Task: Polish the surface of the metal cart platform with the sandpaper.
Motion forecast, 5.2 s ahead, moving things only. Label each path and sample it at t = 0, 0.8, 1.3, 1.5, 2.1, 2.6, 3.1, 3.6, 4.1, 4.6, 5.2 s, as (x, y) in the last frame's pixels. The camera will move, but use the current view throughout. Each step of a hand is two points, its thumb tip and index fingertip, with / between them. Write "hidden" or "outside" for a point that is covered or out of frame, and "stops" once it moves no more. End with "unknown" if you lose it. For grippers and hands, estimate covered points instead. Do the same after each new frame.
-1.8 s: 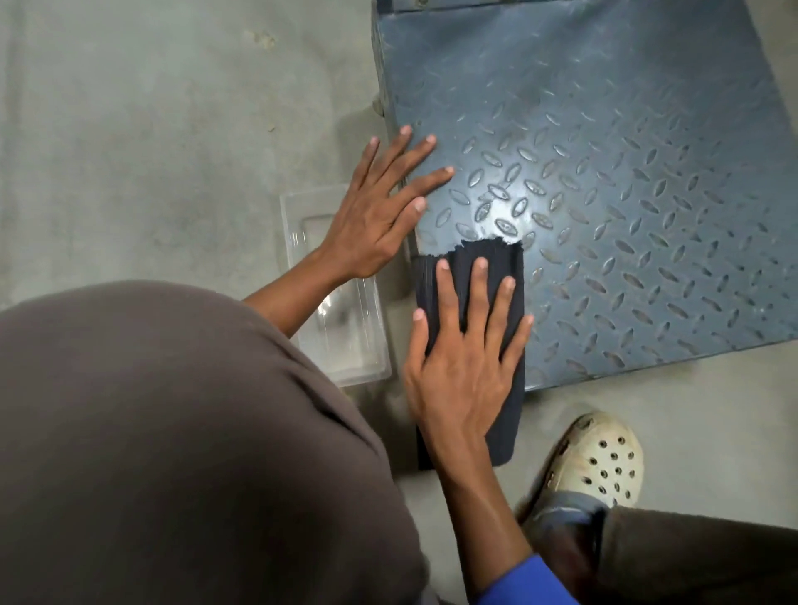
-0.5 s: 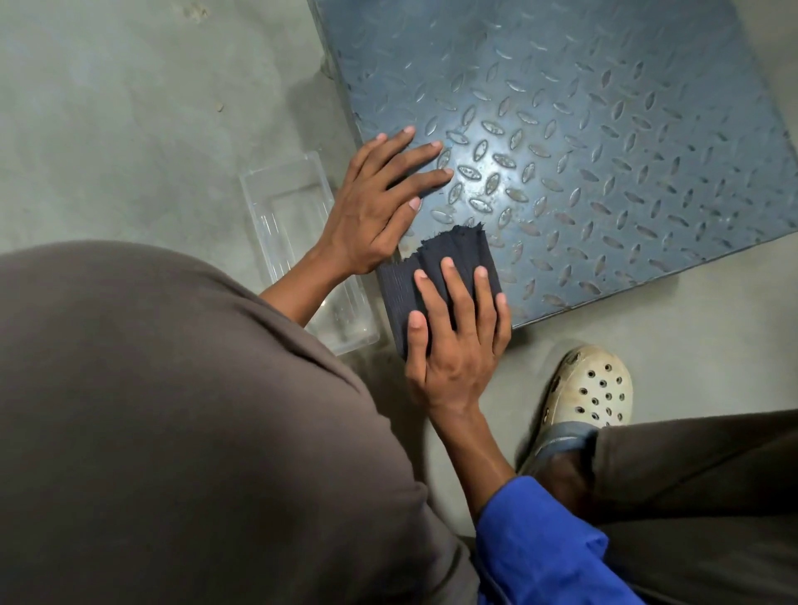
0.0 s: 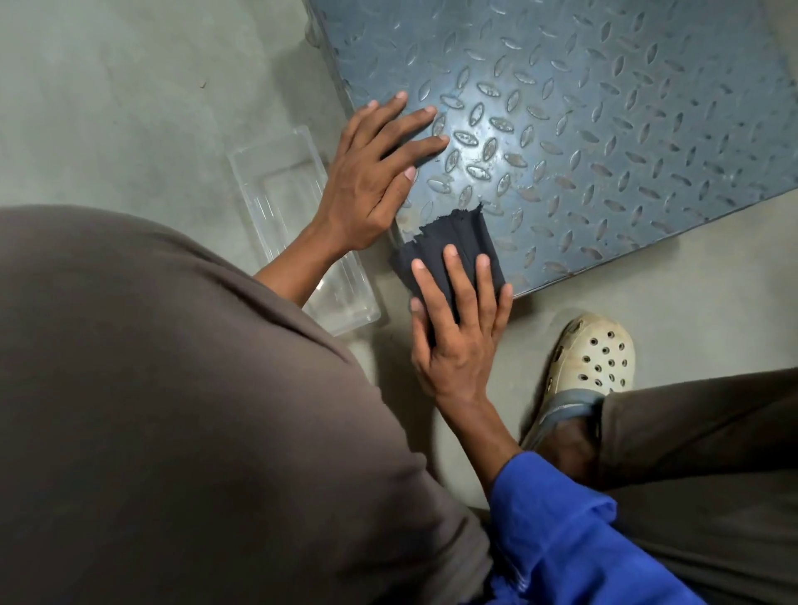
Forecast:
black sandpaper sheet: (456, 297) (501, 267) (458, 276) (461, 275) (432, 291) (438, 288) (553, 247) (692, 195) (738, 184) (740, 176) (769, 174)
left hand: (411, 153)/(442, 121) (412, 162)/(441, 125) (416, 163)/(442, 128) (414, 163)/(441, 126) (412, 152)/(441, 115) (411, 152)/(439, 114) (484, 207)/(500, 141) (587, 202)/(617, 144) (705, 170)/(729, 122) (714, 168)/(733, 119) (707, 167)/(725, 126)
right hand: (425, 294)/(429, 256) (502, 249)/(510, 217) (448, 265)/(459, 225) (467, 270)/(472, 229) (399, 290)/(405, 248) (414, 292)/(409, 252) (573, 221)/(568, 204) (738, 154)/(778, 142) (786, 139)/outside (789, 121)/outside (771, 142)/(790, 123)

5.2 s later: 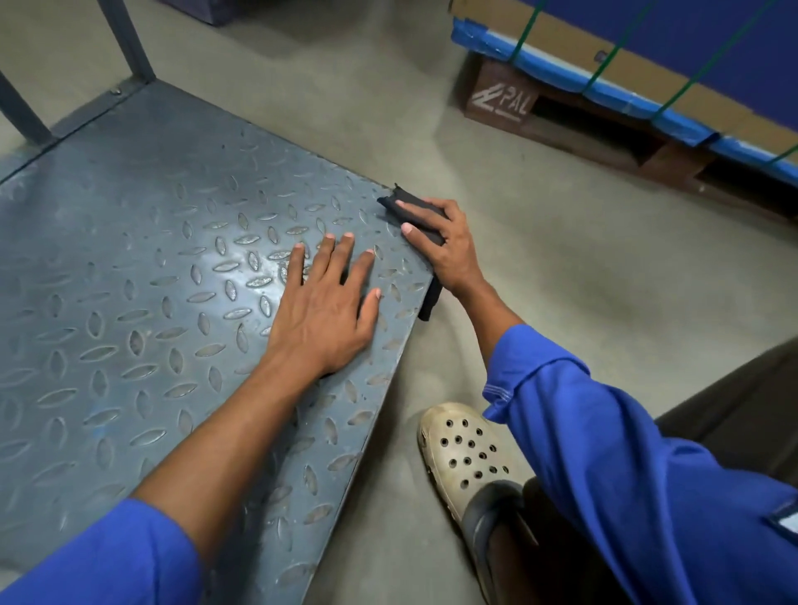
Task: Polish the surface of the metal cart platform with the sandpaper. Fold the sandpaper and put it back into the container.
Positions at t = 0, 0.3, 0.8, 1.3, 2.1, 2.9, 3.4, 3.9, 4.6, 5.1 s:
black sandpaper sheet: (424, 240) (431, 241) (425, 250) (373, 282) (285, 315) (209, 286) (210, 287) (194, 298) (195, 292) (202, 286)
left hand: (377, 282)/(364, 242) (377, 283)/(365, 244) (376, 281)/(369, 255) (232, 186)/(252, 209) (258, 289)/(229, 292) (179, 316)/(134, 353) (205, 341)/(194, 367) (227, 343)/(208, 399) (234, 328)/(141, 299) (200, 321)/(189, 341)
right hand: (404, 224)/(404, 204) (423, 213)/(418, 206) (414, 234)/(408, 233) (283, 250)/(279, 228) (312, 303)/(307, 281) (216, 351)/(235, 287) (275, 360)/(250, 293) (312, 362)/(246, 341) (296, 339)/(275, 299) (279, 342)/(274, 305)

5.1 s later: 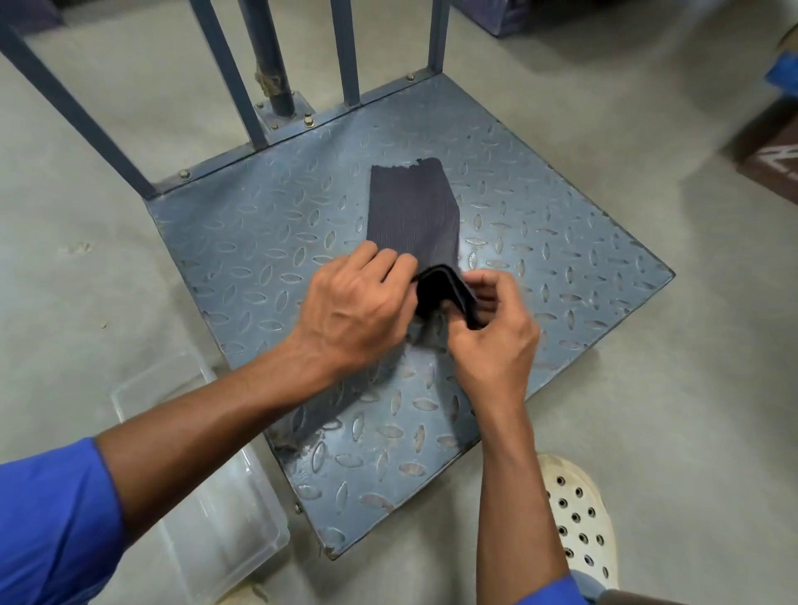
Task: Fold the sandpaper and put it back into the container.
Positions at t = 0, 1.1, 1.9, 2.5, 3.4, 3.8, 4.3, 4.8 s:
black sandpaper sheet: (415, 241) (435, 262) (417, 260) (171, 352) (178, 467) (191, 461) (197, 466) (200, 463)
left hand: (403, 266)/(389, 278) (451, 294)/(423, 240) (423, 297)/(414, 253) (175, 416)/(159, 367) (192, 507)/(187, 483) (233, 515)/(204, 481) (237, 511)/(202, 465) (238, 516)/(214, 469)
right hand: (447, 313)/(459, 280) (444, 228)/(431, 188) (422, 213)/(416, 213) (159, 297)/(152, 294) (174, 423)/(180, 429) (176, 447)/(156, 415) (191, 458)/(181, 407) (207, 451)/(181, 410)

